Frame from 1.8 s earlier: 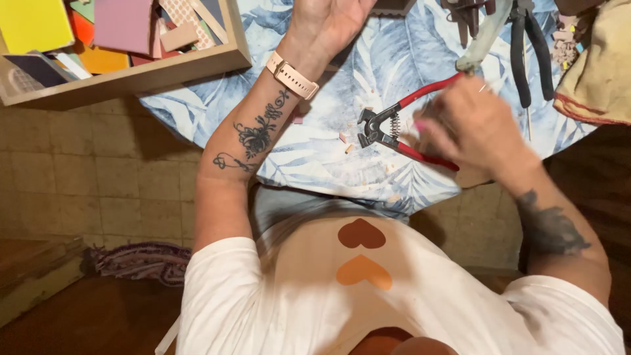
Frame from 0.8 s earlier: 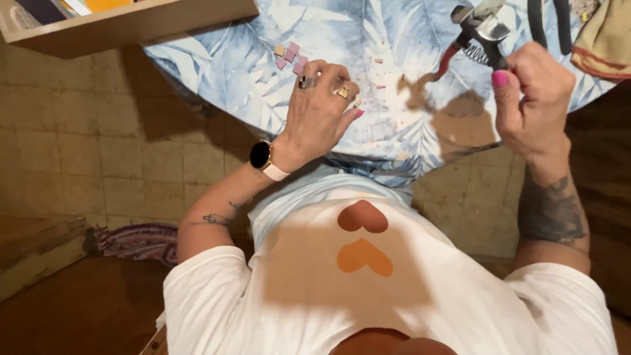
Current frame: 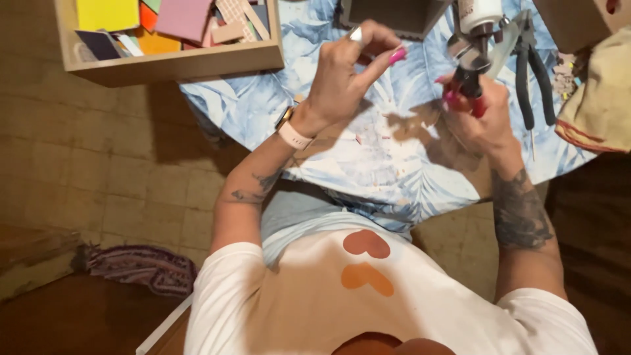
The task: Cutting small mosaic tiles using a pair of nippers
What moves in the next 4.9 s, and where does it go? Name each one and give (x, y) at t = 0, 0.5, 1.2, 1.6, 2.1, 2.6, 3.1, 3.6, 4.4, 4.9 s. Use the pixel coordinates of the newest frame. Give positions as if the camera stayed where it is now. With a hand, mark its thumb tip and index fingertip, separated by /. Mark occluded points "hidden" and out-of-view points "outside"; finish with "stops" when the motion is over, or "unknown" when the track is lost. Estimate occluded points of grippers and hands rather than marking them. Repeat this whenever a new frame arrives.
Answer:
red-handled tile nippers: (469, 79) (443, 67) (426, 72) (423, 74) (426, 74) (424, 76) (425, 79) (424, 81) stops
small pink mosaic tile: (400, 47) (378, 27) (392, 41) (393, 49) (384, 44) (394, 50) (395, 53) (393, 58) (391, 60) (391, 65)
left hand: (400, 53)/(398, 46) (373, 34)/(380, 20) (388, 43)/(392, 39) (389, 47)/(391, 45) (379, 47)/(389, 35) (388, 48)/(397, 38) (389, 52)/(398, 41) (389, 53)/(374, 73) stops
right hand: (450, 100)/(444, 79) (449, 84)/(446, 78) (442, 92)/(435, 67) (437, 93)/(433, 62) (438, 94)/(433, 62) (436, 94)/(431, 62) (439, 96)/(431, 69) (439, 99)/(431, 76) stops

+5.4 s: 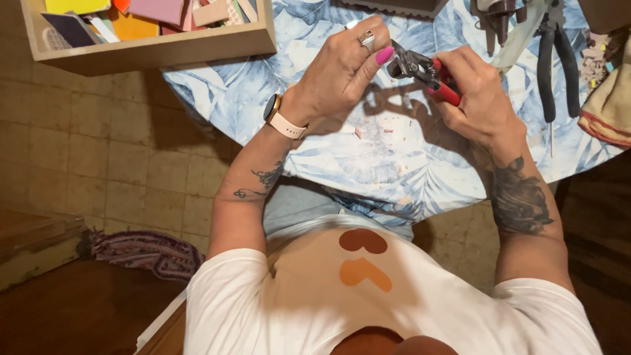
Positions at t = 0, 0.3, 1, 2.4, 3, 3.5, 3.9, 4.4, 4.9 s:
small pink mosaic tile: (392, 57) (393, 56) (389, 61) (382, 74) (394, 58) (390, 62) (392, 64) stops
left hand: (388, 48)/(377, 62) (388, 49)/(379, 62) (385, 51)/(374, 64) (384, 65)/(367, 73) (389, 47)/(375, 67) (385, 55)/(371, 68) (386, 56)/(374, 68) (387, 57)/(373, 69) (388, 61)/(374, 71)

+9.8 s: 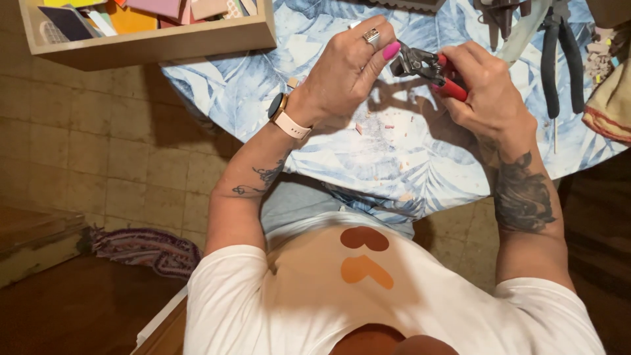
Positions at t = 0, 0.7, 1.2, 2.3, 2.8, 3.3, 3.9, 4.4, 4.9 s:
small pink mosaic tile: (398, 53) (393, 57) (390, 66) (396, 57) (396, 59) (392, 62) (390, 66) stops
left hand: (392, 45)/(379, 60) (388, 49)/(377, 63) (386, 57)/(373, 64) (393, 49)/(384, 63) (392, 51)/(380, 65) (390, 53)/(380, 65) (388, 53)/(373, 65) (388, 59)/(372, 68) (389, 59)/(372, 69)
right hand: (441, 89)/(438, 56) (448, 93)/(436, 61) (442, 98)/(433, 58) (444, 93)/(437, 58) (450, 95)/(441, 63) (454, 89)/(447, 76) (444, 100)/(433, 60) (442, 99)/(435, 69) (444, 101)/(436, 69)

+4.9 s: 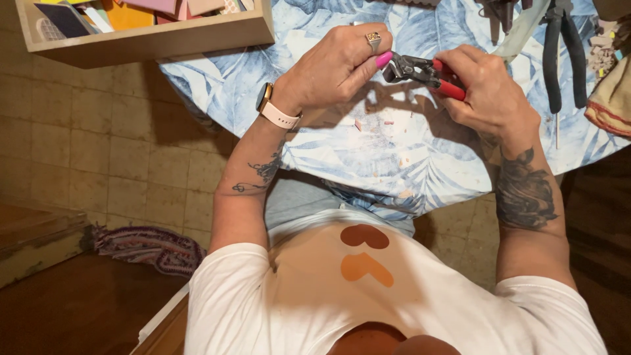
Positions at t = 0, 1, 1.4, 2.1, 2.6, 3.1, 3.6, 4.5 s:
red-handled tile nippers: (430, 75) (432, 67) (440, 60) (438, 60) (436, 60) (438, 59) (433, 65) (434, 65)
small pink mosaic tile: (389, 63) (390, 46) (393, 43) (399, 37) (397, 35) (397, 36) stops
left hand: (388, 54)/(372, 64) (387, 38)/(372, 54) (391, 34)/(372, 54) (395, 27)/(397, 26) (395, 26)/(398, 27) (390, 25)/(397, 35) (390, 36)/(376, 53) (389, 36)/(377, 59)
right hand: (445, 97)/(437, 64) (444, 86)/(436, 52) (454, 83)/(447, 49) (444, 82)/(443, 48) (444, 83)/(442, 48) (448, 79)/(443, 51) (445, 88)/(437, 49) (441, 86)/(439, 59)

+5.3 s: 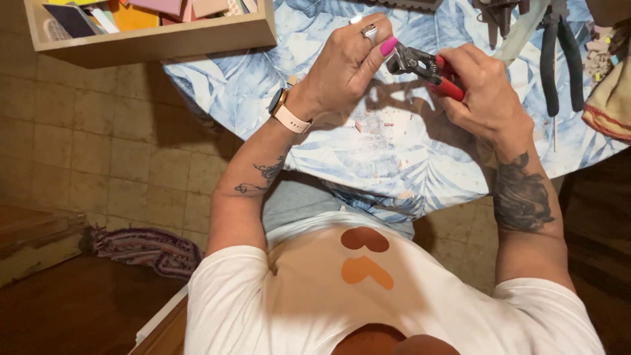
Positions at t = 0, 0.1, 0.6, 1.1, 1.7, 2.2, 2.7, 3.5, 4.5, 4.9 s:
small pink mosaic tile: (394, 50) (392, 49) (392, 49) (395, 50) (394, 49) (389, 54) (387, 63) (389, 63) (390, 72) (390, 75)
left hand: (390, 40)/(371, 60) (390, 41)/(368, 62) (387, 39)/(376, 65) (390, 41)/(374, 61) (387, 42)/(377, 59) (384, 46)/(376, 59) (386, 49)/(368, 63) (385, 53)/(373, 64) (389, 63)/(371, 71) (389, 65)/(371, 75)
right hand: (441, 90)/(435, 58) (441, 91)/(434, 60) (442, 91)/(435, 67) (442, 91)/(438, 66) (442, 90)/(438, 68) (440, 88)/(434, 62) (444, 100)/(432, 63) (445, 102)/(437, 70) stops

